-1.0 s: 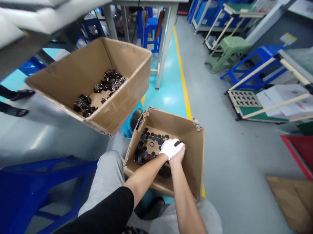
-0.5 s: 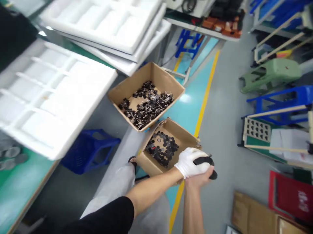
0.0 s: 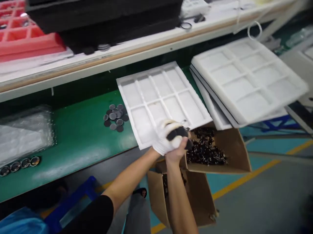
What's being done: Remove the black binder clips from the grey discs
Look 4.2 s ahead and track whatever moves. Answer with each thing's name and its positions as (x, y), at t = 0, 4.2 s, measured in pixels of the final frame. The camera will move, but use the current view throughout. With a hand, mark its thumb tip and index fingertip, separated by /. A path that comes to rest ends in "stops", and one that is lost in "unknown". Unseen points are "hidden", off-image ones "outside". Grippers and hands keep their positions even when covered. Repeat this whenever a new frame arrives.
handful of grey discs: (179, 135) (148, 122)
left hand: (182, 136)/(180, 128) (163, 161)/(162, 162)
right hand: (173, 134)/(169, 123) (185, 152)/(186, 152)

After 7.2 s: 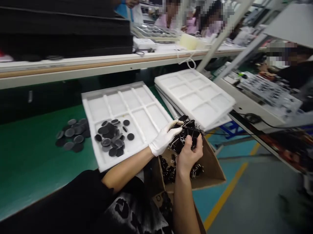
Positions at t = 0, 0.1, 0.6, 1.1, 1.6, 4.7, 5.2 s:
handful of black binder clips: (186, 135) (171, 127) (53, 142) (43, 151) (42, 153) hidden hidden
handful of black binder clips: hidden hidden hidden hidden hidden (173, 160) (188, 156)
left hand: (181, 128)/(183, 124) (163, 123)/(166, 117) (28, 144)/(36, 135) (19, 153)/(30, 147) (4, 154)/(10, 136) (187, 158)/(186, 159) (190, 148)/(194, 156)
right hand: (188, 136)/(195, 131) (172, 130)/(178, 122) (49, 143)/(59, 131) (40, 158)/(39, 145) (44, 165)/(35, 150) (181, 160)/(179, 162) (189, 149)/(196, 152)

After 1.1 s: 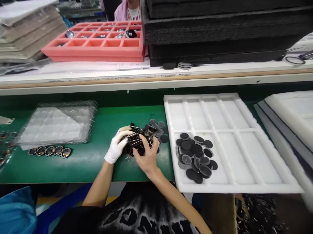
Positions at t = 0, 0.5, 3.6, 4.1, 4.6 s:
handful of black binder clips: (137, 140) (137, 142) hidden hidden (144, 150)
handful of black binder clips: hidden hidden (254, 213) outside outside
left hand: (128, 138)/(132, 134) (122, 135)/(124, 121) (295, 233)/(285, 229) outside outside
right hand: (137, 147)/(140, 136) (136, 153)/(138, 140) (269, 221)/(260, 220) outside outside

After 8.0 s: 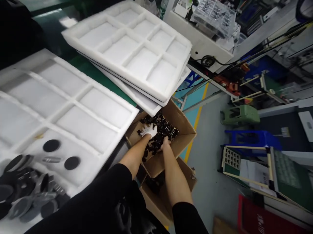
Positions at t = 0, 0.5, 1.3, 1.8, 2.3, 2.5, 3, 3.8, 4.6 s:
handful of black binder clips: (158, 137) (160, 137) (173, 134) (179, 117) hidden hidden outside hidden hidden
left hand: (156, 129)/(152, 127) (161, 131)/(157, 130) (177, 131)/(176, 131) (182, 126)/(182, 122) unknown

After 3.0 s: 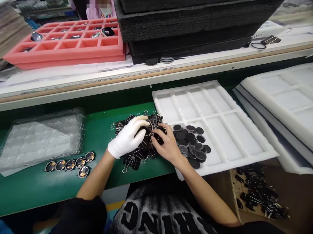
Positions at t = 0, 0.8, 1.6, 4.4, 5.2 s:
round watch case with orange inside: (84, 172) (84, 172) (84, 172) (84, 172) (88, 177)
left hand: (143, 130)/(150, 124) (144, 148)/(151, 140) (140, 153)/(150, 151) (152, 184)/(157, 181) (95, 171)/(87, 173)
right hand: (153, 137)/(151, 132) (168, 166)/(160, 163) (179, 104)/(177, 107) (186, 144)/(178, 137) (153, 142)/(144, 130)

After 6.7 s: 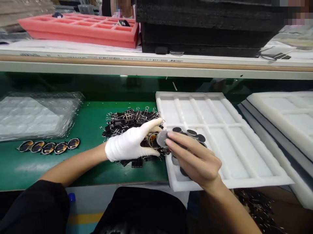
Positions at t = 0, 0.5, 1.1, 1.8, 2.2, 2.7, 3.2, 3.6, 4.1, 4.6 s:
round watch case with orange inside: (155, 140) (157, 149) (160, 159) (166, 164) (167, 163) (174, 143) (173, 143) (176, 144) (182, 139) (165, 153)
grey disc: (163, 138) (162, 147) (161, 156) (166, 162) (167, 161) (174, 141) (173, 140) (175, 142) (180, 137) (163, 150)
black binder clip: hidden hidden (139, 114) (154, 154) (157, 151) (161, 148) (163, 146) (167, 147) (179, 148) (159, 159)
black binder clip: hidden hidden hidden hidden hidden hidden hidden hidden (141, 120) (145, 131)
left hand: (158, 155)/(165, 117) (161, 162)/(168, 157) (135, 108)/(126, 116) (152, 167)/(133, 154) (147, 156)/(135, 154) (147, 146)/(137, 151) (150, 146)/(140, 151) (150, 145)/(146, 151) (140, 123)/(138, 122) (158, 135)/(155, 133)
right hand: (173, 148)/(166, 142) (156, 156)/(156, 138) (161, 158)/(161, 153) (161, 168)/(162, 159) (166, 161)/(165, 154) (174, 139)/(174, 136) (171, 141)/(173, 136) (175, 139)/(174, 137) (181, 137)/(174, 134) (163, 154)/(160, 146)

